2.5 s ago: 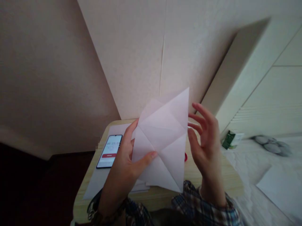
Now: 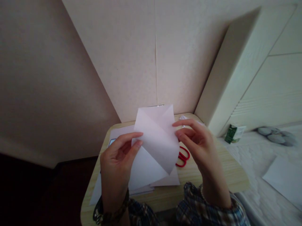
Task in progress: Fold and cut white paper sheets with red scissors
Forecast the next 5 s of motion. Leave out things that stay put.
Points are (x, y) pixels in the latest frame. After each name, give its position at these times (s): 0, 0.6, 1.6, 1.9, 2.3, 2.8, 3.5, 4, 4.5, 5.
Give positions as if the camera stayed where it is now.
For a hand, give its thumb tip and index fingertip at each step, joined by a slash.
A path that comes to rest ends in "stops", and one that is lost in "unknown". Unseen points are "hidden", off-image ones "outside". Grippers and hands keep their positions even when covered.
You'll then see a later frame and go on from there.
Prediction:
creased white origami paper: (155, 143) (152, 143) (159, 158) (161, 162) (163, 164) (164, 168) (164, 151) (159, 148) (151, 140) (150, 140)
left hand: (143, 139)/(140, 134) (143, 141)/(145, 137) (149, 141)/(152, 142) (152, 141)/(158, 146) (156, 143)/(163, 147) (158, 144)/(165, 148) (157, 148)/(156, 149) (155, 146)/(149, 132) (149, 140)/(134, 123) (146, 138)/(144, 125)
right hand: (176, 131)/(175, 124) (167, 143)/(163, 133) (171, 139)/(173, 144) (166, 144)/(167, 148) (167, 143)/(170, 150) (166, 145)/(169, 152) (184, 132)/(185, 137) (174, 135)/(175, 122) (169, 161)/(161, 144) (164, 158)/(159, 142)

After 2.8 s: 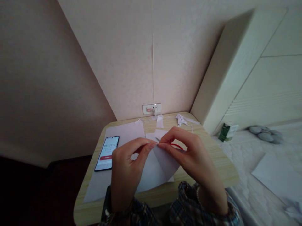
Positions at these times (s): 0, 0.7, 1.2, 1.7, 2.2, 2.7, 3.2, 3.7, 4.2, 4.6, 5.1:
creased white origami paper: (157, 164) (158, 148) (153, 145) (145, 137) (144, 137) (142, 140) (142, 140) (145, 144) (153, 154) (156, 153) (153, 155)
left hand: (152, 142)/(158, 145) (151, 145)/(150, 146) (148, 143)/(143, 129) (142, 137)/(129, 120) (140, 135)/(138, 122) (136, 135)/(139, 126) (135, 138)/(135, 125) (139, 139)/(143, 130) (136, 159)/(161, 142) (151, 141)/(154, 139) (144, 138)/(146, 138)
right hand: (159, 142)/(162, 149) (177, 129)/(179, 134) (168, 132)/(169, 119) (162, 157)/(155, 141) (157, 155)/(153, 139) (164, 146)/(159, 145) (165, 153)/(154, 142) (165, 156)/(153, 139) (171, 137)/(169, 144) (167, 138)/(169, 144) (172, 134)/(174, 136)

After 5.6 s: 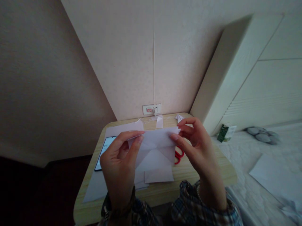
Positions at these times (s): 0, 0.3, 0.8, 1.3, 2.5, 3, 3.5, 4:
creased white origami paper: (154, 151) (153, 149) (150, 147) (155, 152) (168, 156) (165, 160) (165, 165) (163, 166)
left hand: (141, 134)/(142, 134) (137, 133)/(134, 132) (135, 134)/(126, 127) (139, 137)/(139, 134) (144, 139)/(148, 139) (151, 152)/(153, 156) (153, 150)/(156, 155) (158, 151)/(161, 157)
right hand: (170, 133)/(178, 128) (169, 135)/(173, 139) (170, 133)/(172, 141) (170, 133)/(174, 136) (176, 131)/(180, 134) (167, 139)/(168, 132) (167, 141)/(167, 140) (167, 139)/(167, 144)

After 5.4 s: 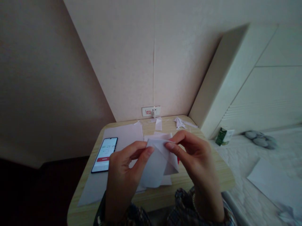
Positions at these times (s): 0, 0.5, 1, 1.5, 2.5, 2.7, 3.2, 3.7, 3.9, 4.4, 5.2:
creased white origami paper: (158, 161) (157, 163) (147, 158) (147, 155) (129, 149) (125, 147) (133, 143) (144, 152) (152, 153) (153, 147) (160, 161)
left hand: (150, 148)/(155, 155) (149, 146)/(154, 153) (137, 142)/(140, 149) (132, 139)/(136, 144) (110, 143)/(120, 159) (105, 144)/(115, 160) (110, 140)/(116, 160) (123, 135)/(128, 139) (135, 135)/(133, 127) (144, 139)/(151, 126) (153, 142)/(164, 144)
right hand: (164, 142)/(168, 149) (161, 143)/(164, 147) (153, 147)/(158, 152) (149, 148)/(155, 156) (140, 152)/(146, 163) (136, 154)/(144, 168) (150, 145)/(155, 158) (156, 147)/(158, 126) (152, 145)/(159, 122) (152, 147)/(146, 146) (156, 144)/(156, 146)

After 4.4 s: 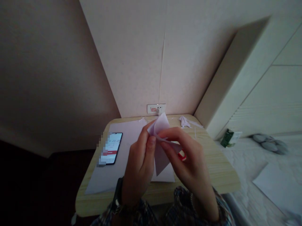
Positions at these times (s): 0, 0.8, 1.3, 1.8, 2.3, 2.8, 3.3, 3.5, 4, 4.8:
creased white origami paper: (162, 143) (168, 157) (168, 162) (168, 163) (166, 159) (167, 161) (163, 160) (164, 160) (167, 165) (168, 155)
left hand: (154, 135)/(160, 122) (162, 138)/(172, 140) (161, 137)/(172, 137) (160, 137)/(169, 148) (154, 137)/(166, 148) (153, 137)/(158, 153) (156, 136)/(159, 150) (156, 138)/(160, 148) (164, 143)/(167, 150) (168, 148)/(169, 152)
right hand: (161, 143)/(156, 141) (165, 140)/(165, 142) (164, 140)/(165, 143) (163, 142)/(165, 146) (173, 135)/(176, 138) (172, 136)/(176, 134) (169, 138)/(171, 144) (171, 138)/(174, 144) (171, 137)/(169, 141) (175, 135)/(176, 140)

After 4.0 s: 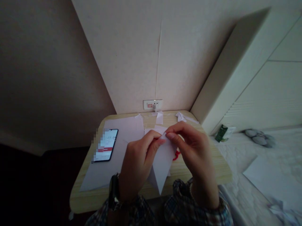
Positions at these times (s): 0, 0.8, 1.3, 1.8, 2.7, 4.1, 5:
creased white origami paper: (163, 160) (164, 151) (165, 150) (172, 153) (168, 151) (166, 152) (162, 156)
left hand: (160, 139)/(163, 145) (164, 144)/(166, 148) (162, 144)/(165, 145) (160, 165)/(160, 138) (145, 145)/(153, 140) (140, 136)/(149, 135) (161, 146)/(163, 150)
right hand: (167, 132)/(166, 136) (172, 130)/(173, 135) (175, 128)/(176, 133) (191, 122)/(191, 128) (193, 123)/(194, 131) (178, 134)/(182, 146) (170, 142)/(172, 152)

